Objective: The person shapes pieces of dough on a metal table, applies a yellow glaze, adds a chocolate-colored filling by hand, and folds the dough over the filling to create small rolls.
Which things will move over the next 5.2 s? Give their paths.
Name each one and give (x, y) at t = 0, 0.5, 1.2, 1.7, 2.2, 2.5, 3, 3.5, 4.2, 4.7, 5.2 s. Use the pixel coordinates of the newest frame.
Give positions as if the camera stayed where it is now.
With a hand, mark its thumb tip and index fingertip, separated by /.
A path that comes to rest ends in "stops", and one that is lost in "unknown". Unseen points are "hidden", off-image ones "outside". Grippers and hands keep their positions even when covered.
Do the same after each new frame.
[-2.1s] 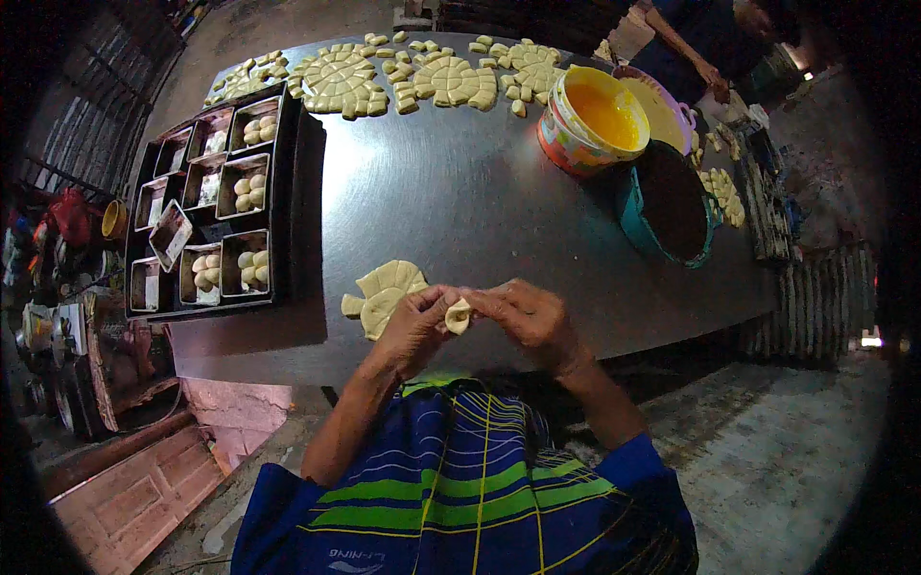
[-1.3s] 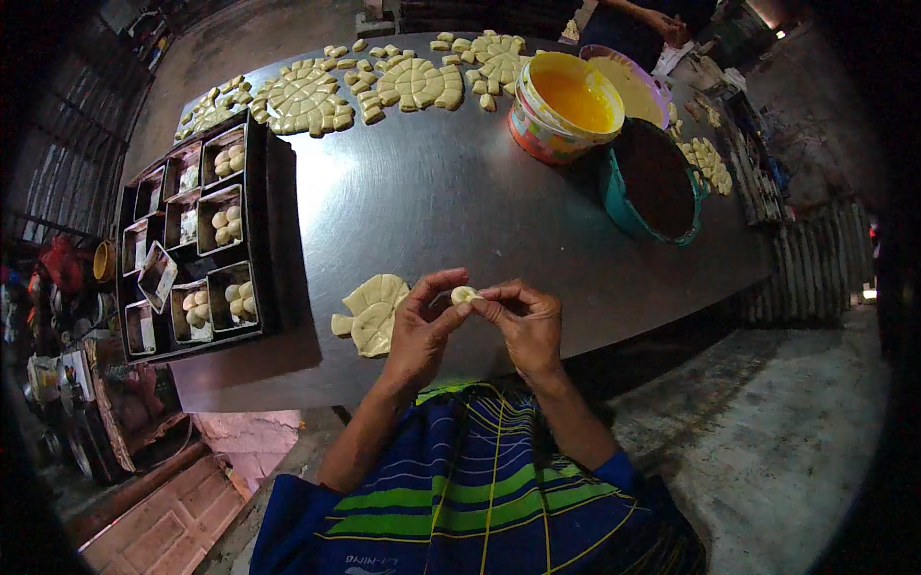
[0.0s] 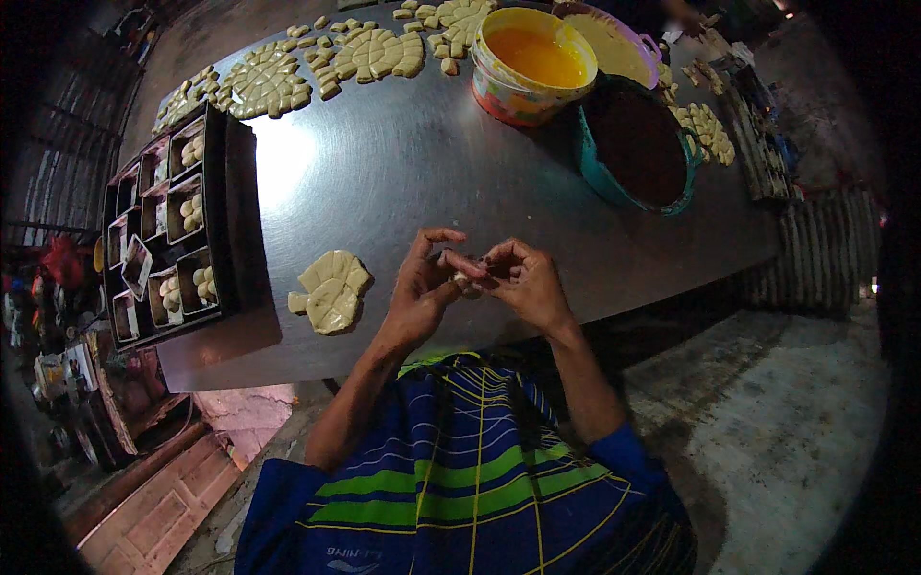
small filled dough ball: (463, 277) (484, 265) stops
dough piece with chocolate filling: (296, 302) (288, 310) (279, 321) (302, 285) (422, 272) (499, 265) (608, 258) (625, 188) (637, 205) (657, 210) (534, 229)
left hand: (472, 277)/(461, 235) (327, 277)/(315, 255) (275, 335)/(268, 325) (304, 310)/(300, 301) (415, 255)/(410, 224) (539, 269)/(529, 252) (591, 254)/(586, 245) (492, 243)/(490, 247) (490, 254)/(492, 259) (530, 271)/(531, 275) (504, 252)/(512, 252)
right hand: (477, 275)/(481, 272) (494, 275)/(490, 260) (361, 322)/(354, 305) (303, 304)/(300, 269) (410, 301)/(402, 269) (504, 282)/(488, 276) (625, 260)/(604, 243) (637, 197)/(622, 187) (655, 218)/(638, 209) (664, 214)/(652, 186) (550, 243)/(548, 195)

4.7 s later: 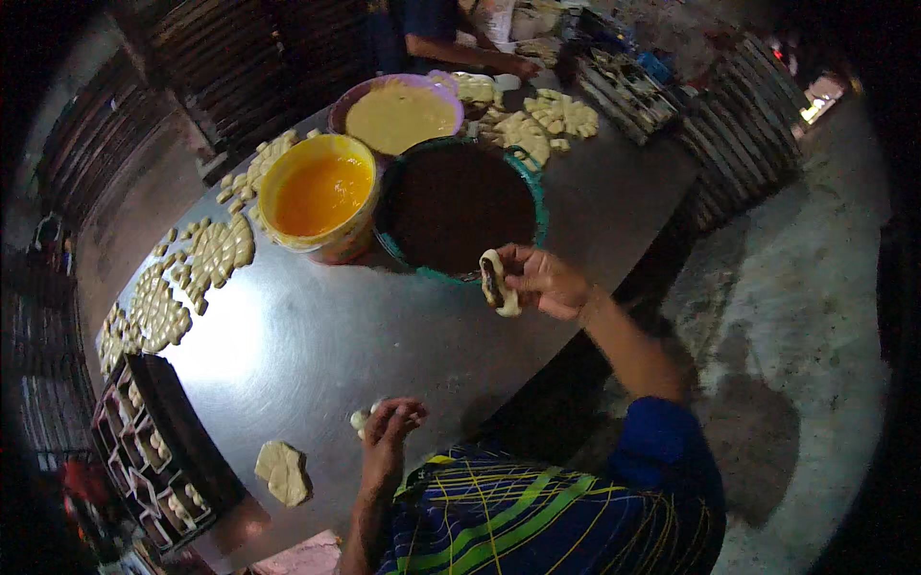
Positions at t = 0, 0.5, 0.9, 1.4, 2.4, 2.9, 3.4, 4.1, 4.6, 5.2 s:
dough piece with chocolate filling: (498, 283) (373, 386) (336, 410) (326, 417) (315, 424) (322, 420) (338, 427) (356, 428) (393, 413) (399, 413)
left hand: (404, 408)/(414, 405) (358, 418)/(368, 411) (302, 418)/(316, 413) (318, 427)/(315, 417) (314, 433)/(311, 412) (315, 424)/(321, 407) (329, 429)/(335, 414) (365, 437)/(336, 396) (374, 440)/(348, 408) (380, 429)/(369, 408)
right hand: (507, 283)/(485, 257) (387, 395)/(371, 349) (363, 410)/(348, 393) (343, 430)/(324, 412) (323, 432)/(320, 413) (334, 434)/(324, 421) (339, 424)/(329, 395) (369, 428)/(358, 389) (406, 422)/(394, 411) (402, 423)/(386, 401)

